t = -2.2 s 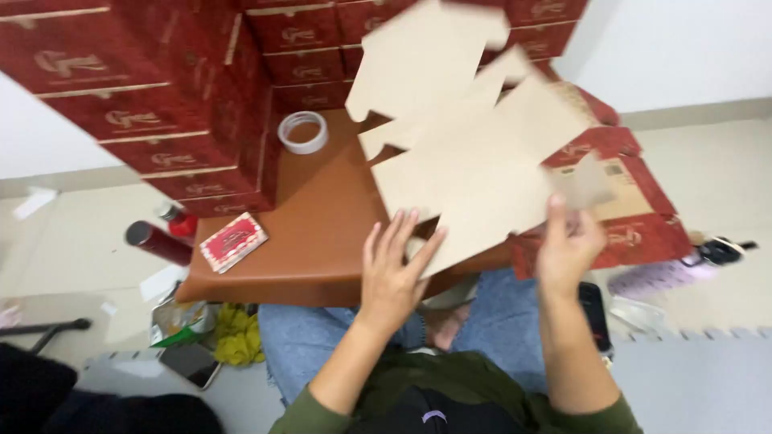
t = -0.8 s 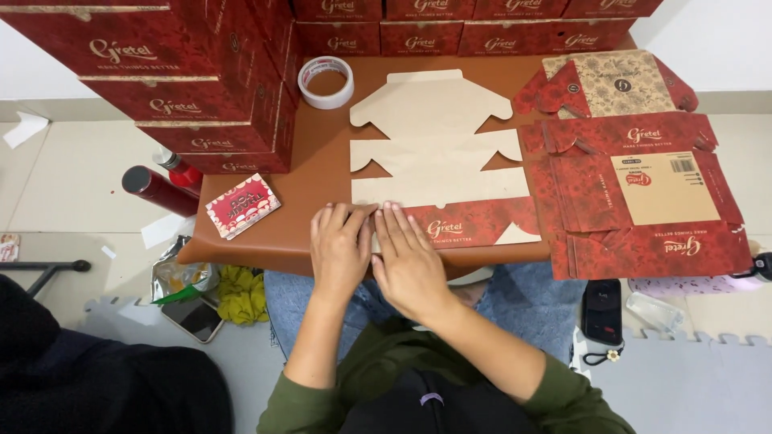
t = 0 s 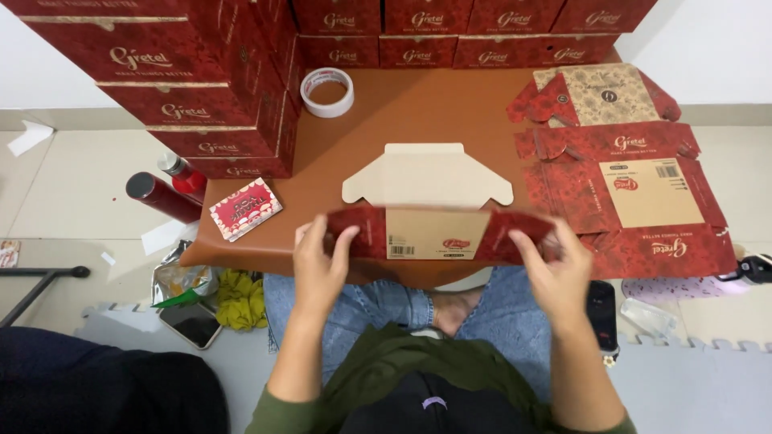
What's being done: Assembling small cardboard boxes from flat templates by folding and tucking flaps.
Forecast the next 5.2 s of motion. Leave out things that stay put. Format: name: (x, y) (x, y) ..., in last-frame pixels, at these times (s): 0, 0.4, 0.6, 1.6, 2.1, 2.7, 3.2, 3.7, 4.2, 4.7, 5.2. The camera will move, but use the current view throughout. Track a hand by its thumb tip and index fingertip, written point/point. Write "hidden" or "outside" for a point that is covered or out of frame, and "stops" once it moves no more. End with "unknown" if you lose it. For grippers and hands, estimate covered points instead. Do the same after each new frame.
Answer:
red and tan cardboard box template: (432, 215) (427, 209) (430, 213) (427, 203) (419, 202) (419, 200) (445, 203) (404, 218) (413, 221) (403, 217) (441, 154)
left hand: (357, 231)/(342, 234) (360, 212)/(343, 191) (355, 213)/(343, 193) (409, 151)/(401, 118) (433, 222)/(429, 185) (452, 234)/(453, 211) (399, 227)/(396, 208) (386, 249)/(368, 206) (386, 249)/(368, 204) (385, 248)/(367, 204) (412, 241)/(421, 210)
right hand: (504, 236)/(517, 222) (480, 227)/(488, 197) (412, 229)/(420, 194) (440, 258)/(452, 229) (453, 216)/(468, 184) (469, 221)/(480, 196) (540, 181)/(542, 165) (428, 274)/(431, 221) (403, 139)/(415, 107) (418, 288)/(431, 203) (501, 103)/(504, 99)

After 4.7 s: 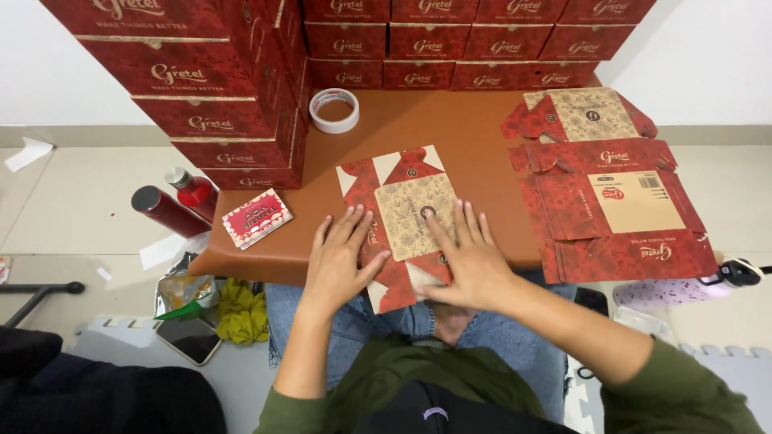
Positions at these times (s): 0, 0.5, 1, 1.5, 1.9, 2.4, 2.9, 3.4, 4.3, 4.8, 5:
red and tan cardboard box template: (404, 227) (439, 169) (437, 182) (443, 190) (445, 189) (441, 190) (436, 190) (437, 192) (438, 188) (435, 188) (432, 186)
left hand: (388, 256)/(371, 215) (413, 249)/(422, 219) (418, 241)/(415, 208) (420, 268)/(424, 269) (422, 272)/(430, 268) (409, 252)/(423, 245) (423, 259)/(401, 251) (425, 258)/(410, 259) (422, 198)/(407, 161) (410, 172)/(405, 159) (409, 164)/(402, 152)
right hand: (419, 295)/(430, 214) (493, 124)/(495, 120) (500, 232)/(488, 215) (506, 266)/(485, 254) (477, 286)/(460, 260) (474, 261)/(465, 259) (465, 263)/(495, 236) (475, 244)/(462, 222) (461, 196)/(464, 164) (458, 156)/(467, 140) (453, 155)/(463, 135)

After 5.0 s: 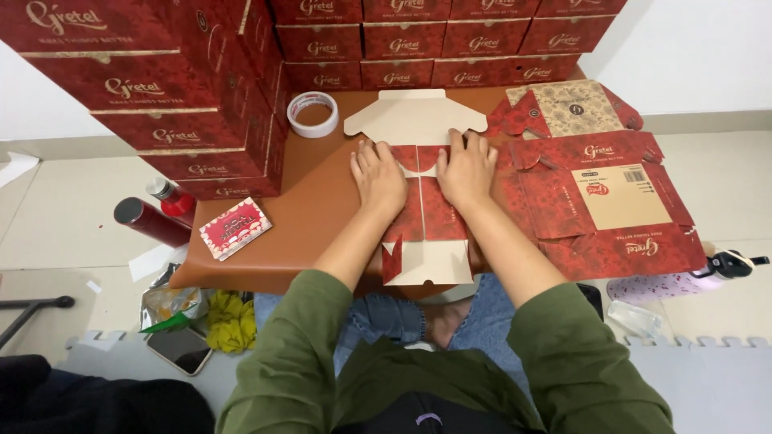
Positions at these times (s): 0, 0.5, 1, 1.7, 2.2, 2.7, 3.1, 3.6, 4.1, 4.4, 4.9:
red and tan cardboard box template: (420, 187) (425, 189) (429, 195) (439, 210) (426, 214) (424, 213) (413, 211) (418, 223) (407, 209) stops
left hand: (396, 164)/(388, 153) (413, 157)/(404, 135) (411, 128)/(412, 110) (353, 180)/(341, 183) (409, 241)/(422, 201) (442, 254)/(440, 252) (446, 250)/(442, 252) (470, 285)/(476, 291) (392, 298)/(390, 270) (394, 306)/(389, 300) (384, 284)/(380, 282)
right hand: (441, 155)/(450, 133) (456, 157)/(428, 109) (453, 132)/(442, 100) (568, 218)/(575, 223) (560, 244)/(547, 214) (504, 264)/(502, 260) (481, 260)/(477, 263) (545, 239)/(522, 214) (432, 305)/(424, 295) (427, 266)/(426, 259) (411, 261)/(413, 264)

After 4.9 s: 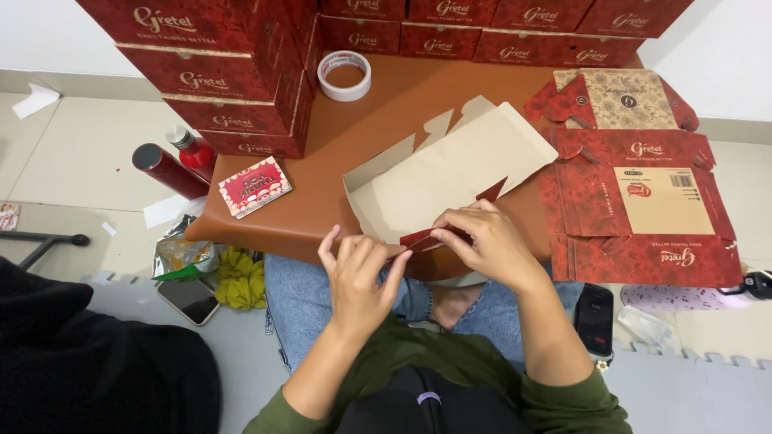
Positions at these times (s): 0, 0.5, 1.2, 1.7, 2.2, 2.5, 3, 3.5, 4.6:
red and tan cardboard box template: (440, 181) (446, 173) (450, 176) (450, 173) (446, 171) (449, 172) (442, 166) (452, 174) (458, 173)
left hand: (408, 253)/(404, 251) (419, 241)/(412, 246) (419, 236)/(418, 230) (402, 236)/(419, 224) (416, 227)/(419, 212) (418, 229)/(422, 217) (432, 247)/(425, 217) (415, 247)/(447, 232) (424, 192)/(427, 189)
right hand: (437, 233)/(439, 237) (512, 202)/(512, 170) (489, 208)/(484, 208) (479, 222)/(483, 218) (481, 209)/(472, 211) (475, 211)/(469, 212) (488, 210)/(466, 208) (449, 259)/(453, 235) (468, 242)/(468, 231)

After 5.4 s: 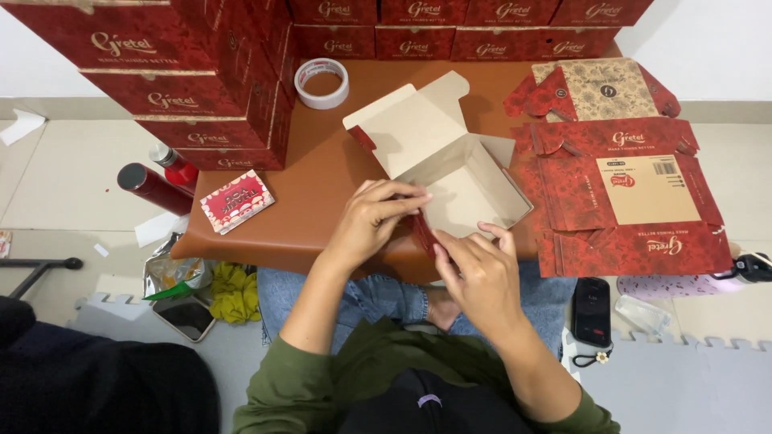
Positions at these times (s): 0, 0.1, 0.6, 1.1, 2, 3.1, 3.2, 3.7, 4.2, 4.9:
red and tan cardboard box template: (444, 169) (444, 171) (441, 170) (427, 196) (427, 186) (431, 178) (431, 174) (436, 168) (432, 163) (431, 189)
left hand: (415, 208)/(429, 205) (407, 203)/(425, 200) (413, 218)/(429, 212) (412, 257)/(392, 233) (458, 247)/(457, 233) (465, 228)/(467, 215) (462, 228)/(465, 214) (483, 217)/(464, 208) (390, 95)/(366, 69) (376, 176)/(365, 142)
right hand: (437, 244)/(435, 233) (439, 246)/(435, 234) (423, 246)/(425, 231) (487, 251)/(466, 238) (486, 219)/(481, 214) (498, 200)/(485, 204) (497, 197)/(484, 203) (492, 191)/(486, 192) (525, 106)/(530, 83) (497, 174)/(510, 144)

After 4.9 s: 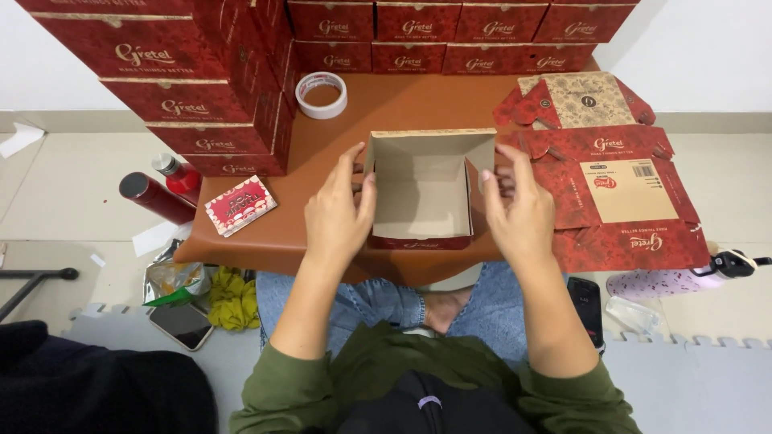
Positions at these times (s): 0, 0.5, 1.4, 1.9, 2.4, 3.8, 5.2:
red and tan cardboard box template: (425, 190) (426, 198) (428, 197) (426, 193) (421, 192) (418, 190) (408, 143)
left hand: (372, 178)/(362, 147) (366, 201)/(366, 175) (376, 203)/(374, 153) (368, 177)/(368, 143) (359, 197)/(363, 164) (374, 221)/(374, 213) (365, 168)/(365, 164)
right hand: (486, 175)/(497, 147) (476, 198)/(491, 148) (478, 211)/(478, 169) (479, 199)/(473, 166) (473, 205)/(466, 170) (465, 218)/(464, 204) (443, 180)/(445, 176)

